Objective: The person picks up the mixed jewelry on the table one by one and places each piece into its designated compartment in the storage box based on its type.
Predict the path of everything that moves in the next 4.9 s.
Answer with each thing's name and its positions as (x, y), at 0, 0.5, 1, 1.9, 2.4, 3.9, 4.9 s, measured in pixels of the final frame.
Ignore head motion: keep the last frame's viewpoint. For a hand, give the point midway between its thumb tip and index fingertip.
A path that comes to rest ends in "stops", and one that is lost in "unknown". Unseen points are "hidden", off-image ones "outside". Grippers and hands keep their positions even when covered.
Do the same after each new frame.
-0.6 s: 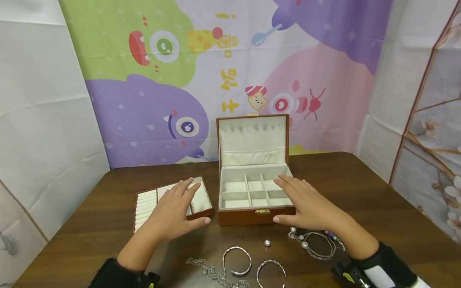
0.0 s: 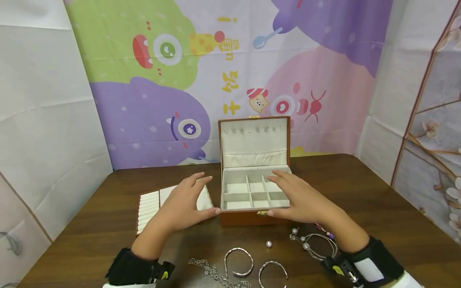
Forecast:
silver open bangle: (239, 262) (239, 262) (239, 262) (239, 262) (236, 262) (242, 213) (242, 198)
left hand: (214, 191) (221, 199) (231, 214) (231, 245) (230, 242) (232, 202) (226, 191)
right hand: (263, 191) (254, 201) (252, 208) (248, 219) (248, 218) (248, 203) (251, 196)

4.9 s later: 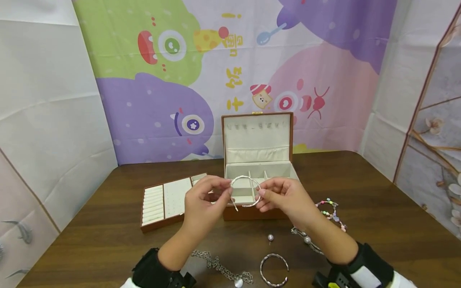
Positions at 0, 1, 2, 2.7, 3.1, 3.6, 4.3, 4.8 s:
silver open bangle: (245, 192) (264, 175) (277, 160) (278, 163) (280, 168) (279, 169) (281, 177) (281, 179)
left hand: (229, 185) (221, 191) (225, 191) stops
right hand: (254, 190) (271, 173) (281, 157) (281, 158) (281, 161) (280, 161) (282, 169) (283, 171)

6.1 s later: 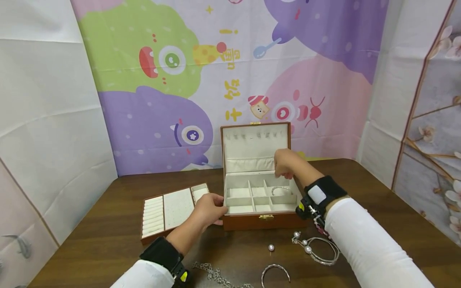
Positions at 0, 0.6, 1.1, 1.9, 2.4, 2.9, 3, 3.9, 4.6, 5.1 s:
silver chain necklace with pendant: (220, 278) (220, 278) (220, 278) (220, 278) (220, 278) (229, 284) (229, 284) (223, 266) (236, 239) (252, 221)
left hand: (225, 202) (226, 200) (228, 215) (226, 241) (218, 259) (211, 268) (211, 267) (219, 237) (235, 198) (243, 187)
right hand: (273, 174) (271, 182) (268, 202) (266, 227) (265, 227) (265, 227) (265, 227) (262, 224) (242, 201) (246, 184)

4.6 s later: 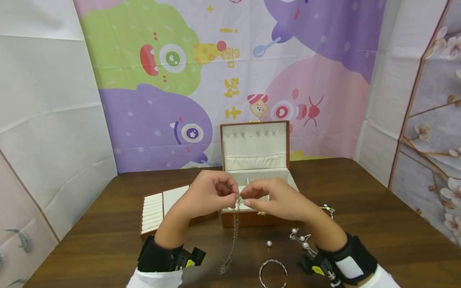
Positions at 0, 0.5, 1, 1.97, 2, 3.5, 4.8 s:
silver chain necklace with pendant: (235, 234) (250, 216) (261, 206) (247, 213) (245, 214) (241, 228) (241, 226)
left hand: (234, 195) (242, 184) (258, 209) (234, 181) (233, 181) (239, 199) (241, 187)
right hand: (241, 197) (245, 181) (259, 168) (256, 191) (255, 194) (251, 185) (243, 189)

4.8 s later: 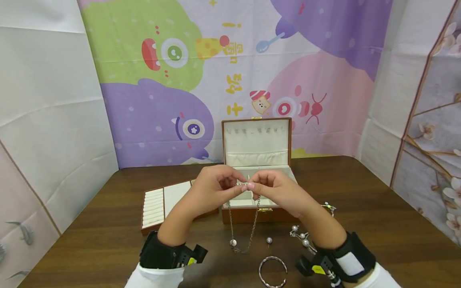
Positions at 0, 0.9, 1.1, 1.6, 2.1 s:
silver chain necklace with pendant: (243, 223) (249, 215) (255, 205) (269, 176) (276, 155)
left hand: (243, 184) (239, 194) (235, 192) (228, 189) (229, 194)
right hand: (245, 186) (236, 174) (239, 164) (253, 135) (261, 119)

